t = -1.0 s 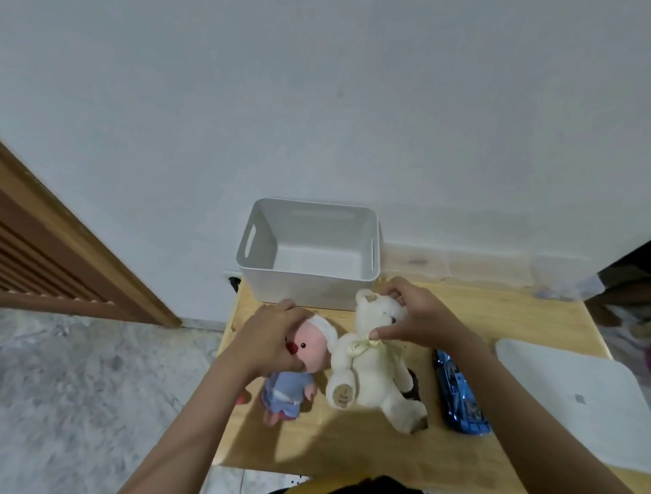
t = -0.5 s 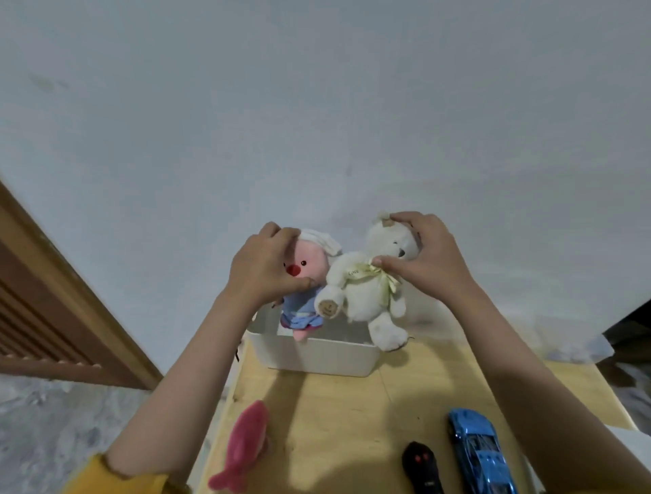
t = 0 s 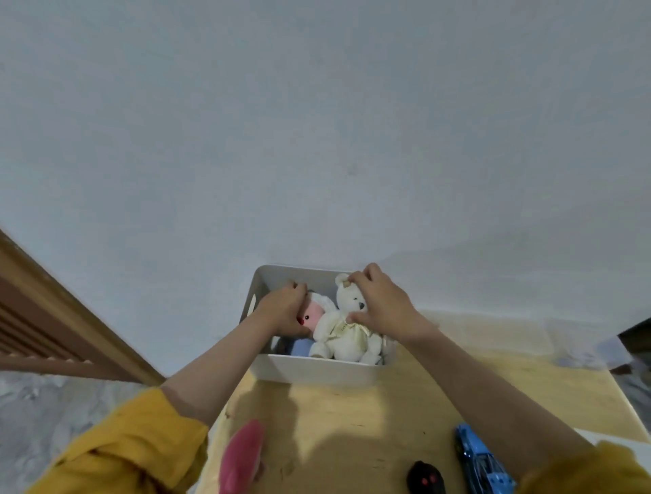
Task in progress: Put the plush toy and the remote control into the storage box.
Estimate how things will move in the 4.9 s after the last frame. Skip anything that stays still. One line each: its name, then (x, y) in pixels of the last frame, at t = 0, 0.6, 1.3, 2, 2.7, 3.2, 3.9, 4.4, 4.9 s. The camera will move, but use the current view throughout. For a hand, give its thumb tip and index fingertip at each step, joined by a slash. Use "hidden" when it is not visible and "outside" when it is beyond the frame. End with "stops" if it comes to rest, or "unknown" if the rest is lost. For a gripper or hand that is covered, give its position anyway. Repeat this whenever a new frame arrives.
pink fish plush toy: (241, 458) (241, 458) (249, 452) (275, 311) (285, 304) (286, 311) (271, 321) stops
black remote control: (426, 482) (426, 482) (420, 490) (392, 367) (347, 332) (350, 344) stops
white storage box lid: (620, 444) (620, 444) (620, 444) (620, 444) (620, 444) (620, 444) (620, 444) (620, 444) outside
left hand: (311, 334)/(303, 297) (309, 343)/(298, 319) (263, 460)/(239, 429) (287, 329)/(270, 291) (292, 316)/(275, 299) (288, 314)/(281, 320) (366, 413)/(346, 372) outside/(551, 445) outside/(556, 467)
right hand: (346, 318)/(350, 279) (383, 364)/(390, 338) outside/(421, 453) (383, 382)/(393, 344) (353, 343)/(338, 327) (354, 348)/(353, 324) (415, 423)/(420, 388) outside/(645, 462) outside

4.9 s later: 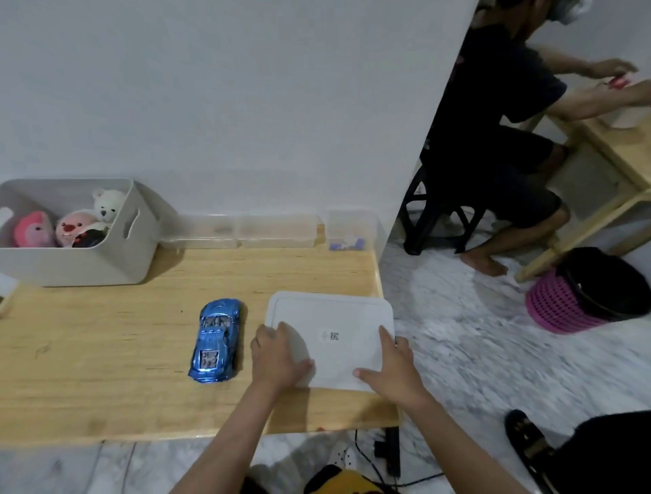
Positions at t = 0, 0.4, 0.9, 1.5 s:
white storage box lid: (331, 339) (335, 321) (177, 247) (49, 207)
left hand: (314, 359)/(283, 323) (315, 340)/(286, 305) (155, 268)/(120, 239) (22, 221)/outside
right hand: (352, 366)/(383, 323) (354, 342)/(390, 300) (189, 261)/(232, 222) (50, 218)/(94, 202)

